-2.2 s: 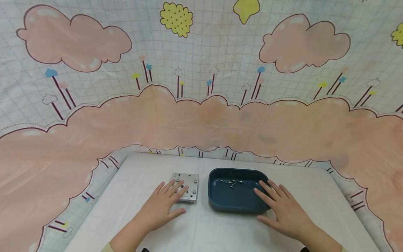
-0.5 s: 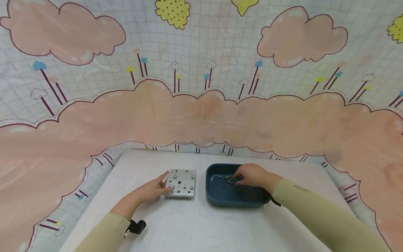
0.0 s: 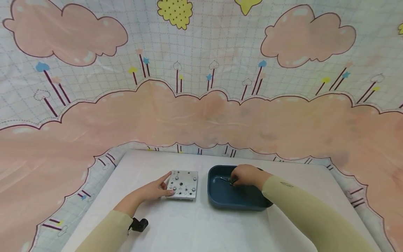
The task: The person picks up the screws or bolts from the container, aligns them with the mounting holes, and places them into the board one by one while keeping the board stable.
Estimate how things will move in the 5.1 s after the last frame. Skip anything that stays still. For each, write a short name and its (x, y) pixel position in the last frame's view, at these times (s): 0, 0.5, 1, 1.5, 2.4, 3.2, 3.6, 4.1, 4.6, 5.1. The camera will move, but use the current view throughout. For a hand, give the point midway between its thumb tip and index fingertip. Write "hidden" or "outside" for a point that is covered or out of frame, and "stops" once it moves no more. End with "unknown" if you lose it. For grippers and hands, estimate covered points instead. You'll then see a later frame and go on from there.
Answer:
small silver screw: (231, 183) (230, 183) (229, 183) (228, 182) (226, 177) (202, 168) (189, 168) (180, 169) stops
right hand: (229, 184) (227, 186) (225, 186) (225, 186) (221, 177) (197, 167) (185, 167) (176, 168) (175, 171) (174, 172)

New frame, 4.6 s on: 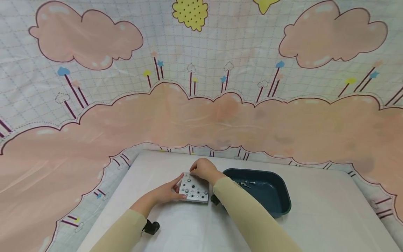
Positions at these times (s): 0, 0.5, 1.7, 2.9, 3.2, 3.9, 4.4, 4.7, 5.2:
right hand: (186, 173) (186, 174) (225, 169) (233, 182) (232, 182) (228, 184) stops

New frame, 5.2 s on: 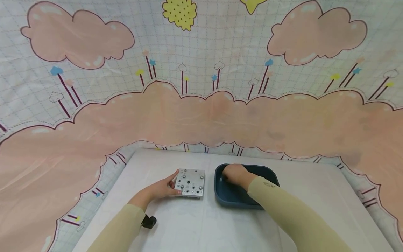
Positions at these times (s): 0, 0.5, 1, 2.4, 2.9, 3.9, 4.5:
small silver screw: (225, 178) (224, 174) (221, 170) (196, 171) stops
right hand: (222, 180) (220, 175) (217, 169) (191, 168) (191, 169) (196, 166) (226, 171)

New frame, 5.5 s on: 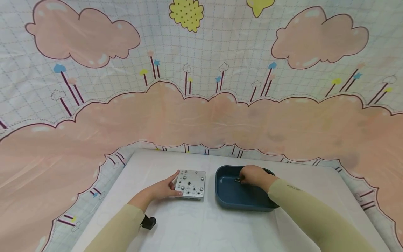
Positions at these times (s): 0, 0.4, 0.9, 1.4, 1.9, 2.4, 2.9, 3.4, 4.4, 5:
small silver screw: (240, 181) (239, 181) (238, 181) (236, 181) (233, 177) (224, 173) (207, 168) (190, 171) (182, 173) (184, 175)
right hand: (237, 183) (235, 184) (233, 185) (232, 184) (229, 180) (219, 172) (202, 168) (185, 169) (177, 172) (177, 169)

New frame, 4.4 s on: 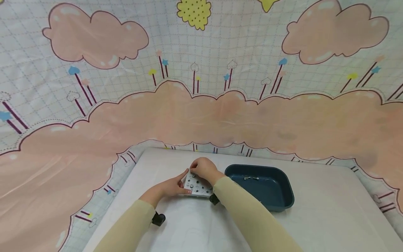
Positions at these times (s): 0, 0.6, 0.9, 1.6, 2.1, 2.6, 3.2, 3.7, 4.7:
small silver screw: (247, 178) (247, 178) (247, 178) (247, 178) (247, 178) (247, 178) (245, 178) (243, 178) (237, 175)
right hand: (186, 170) (186, 167) (192, 162) (235, 170) (242, 175) (243, 179) (240, 179) (238, 181) (232, 175)

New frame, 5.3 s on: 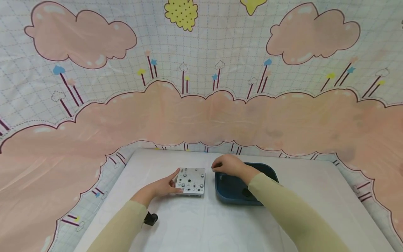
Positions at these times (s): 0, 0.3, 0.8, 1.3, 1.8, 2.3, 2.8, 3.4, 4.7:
small silver screw: (213, 171) (203, 171) (186, 174) (181, 178) (181, 180) stops
right hand: (208, 170) (198, 171) (182, 174) (176, 177) (176, 180) (178, 176) (193, 166) (232, 169) (234, 178)

